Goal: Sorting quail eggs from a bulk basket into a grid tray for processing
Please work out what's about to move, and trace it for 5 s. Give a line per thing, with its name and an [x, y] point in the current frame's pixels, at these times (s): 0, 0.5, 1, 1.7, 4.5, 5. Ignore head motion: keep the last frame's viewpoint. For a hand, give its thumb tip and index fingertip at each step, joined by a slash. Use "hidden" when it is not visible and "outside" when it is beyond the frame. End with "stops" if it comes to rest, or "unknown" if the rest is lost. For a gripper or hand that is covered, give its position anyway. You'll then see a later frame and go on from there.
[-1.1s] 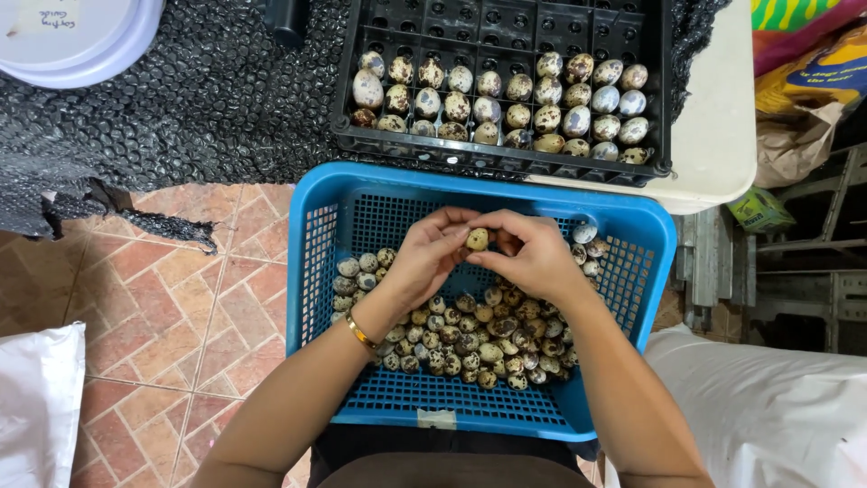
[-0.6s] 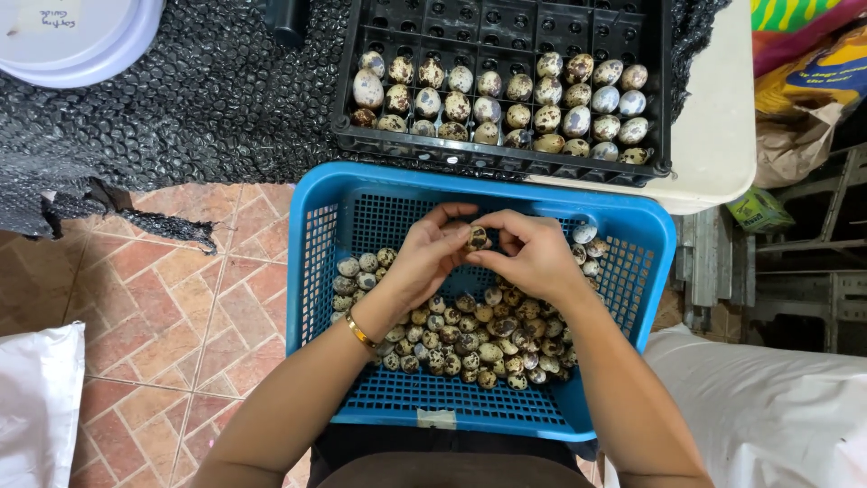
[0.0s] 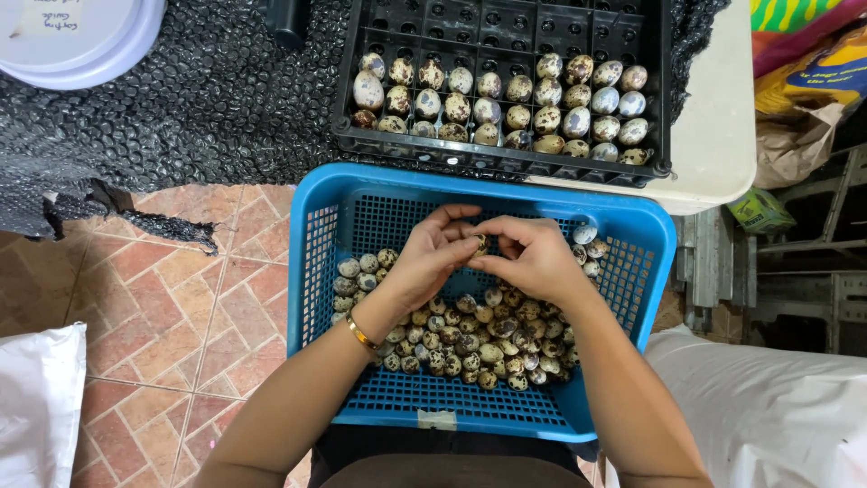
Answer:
speckled quail egg: [480, 243] [478, 247] [476, 245] [475, 241] [529, 60] [529, 60]
speckled quail egg: [386, 258] [386, 258] [386, 258] [386, 258] [386, 258] [450, 252]
right hand: [473, 260]/[470, 233] [485, 225]/[469, 231] [486, 243]/[474, 228] [491, 233]/[470, 222] [436, 264]/[419, 258] [420, 256]/[413, 253]

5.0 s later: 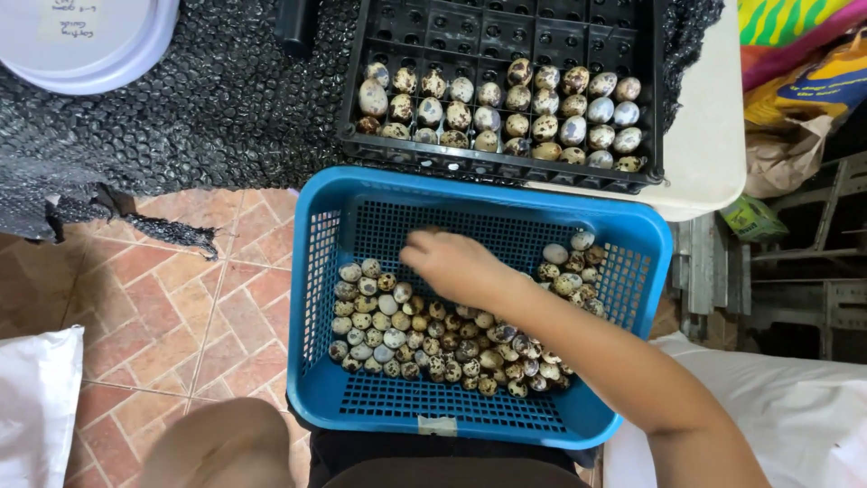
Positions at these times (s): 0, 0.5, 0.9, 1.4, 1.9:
speckled quail egg: [445, 258] [502, 253] [492, 254] [485, 252] [483, 248]
left hand: [447, 344]/[448, 347] [493, 274]/[499, 238] [487, 260]/[490, 236] [487, 260]/[490, 232] [470, 245]/[487, 225]
right hand: [416, 263]/[409, 260] [507, 225]/[481, 253] [500, 227]/[475, 248] [496, 231]/[483, 243] [491, 237]/[479, 236]

